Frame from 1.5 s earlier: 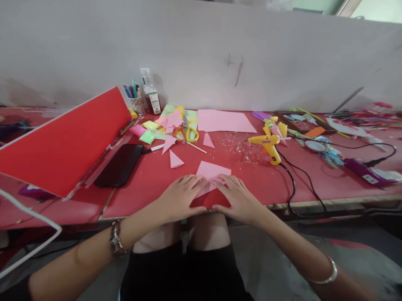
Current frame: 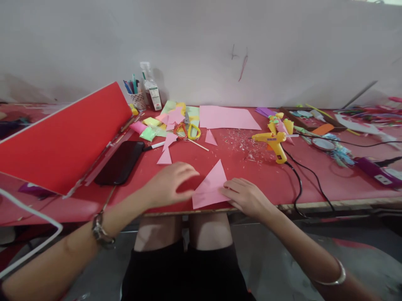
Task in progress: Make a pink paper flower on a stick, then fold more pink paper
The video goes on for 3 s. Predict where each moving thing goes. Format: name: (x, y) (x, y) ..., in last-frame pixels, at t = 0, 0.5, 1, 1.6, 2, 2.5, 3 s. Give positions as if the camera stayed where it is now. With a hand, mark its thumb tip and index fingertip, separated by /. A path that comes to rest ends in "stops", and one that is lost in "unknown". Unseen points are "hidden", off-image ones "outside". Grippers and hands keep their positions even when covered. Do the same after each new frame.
large folded pink paper: (213, 189) (214, 180) (212, 181) (214, 178) (212, 180) stops
left hand: (192, 190)/(196, 174) (202, 196)/(208, 191) (203, 187)/(190, 193) (199, 191)/(213, 190) (187, 192)/(201, 190) (183, 201)/(195, 191) (182, 200)/(194, 191)
right hand: (225, 194)/(220, 194) (218, 190)/(219, 195) (215, 185)/(223, 189) (217, 183)/(221, 189) (216, 184)/(221, 188) (203, 203)/(199, 191) (216, 201)/(211, 190)

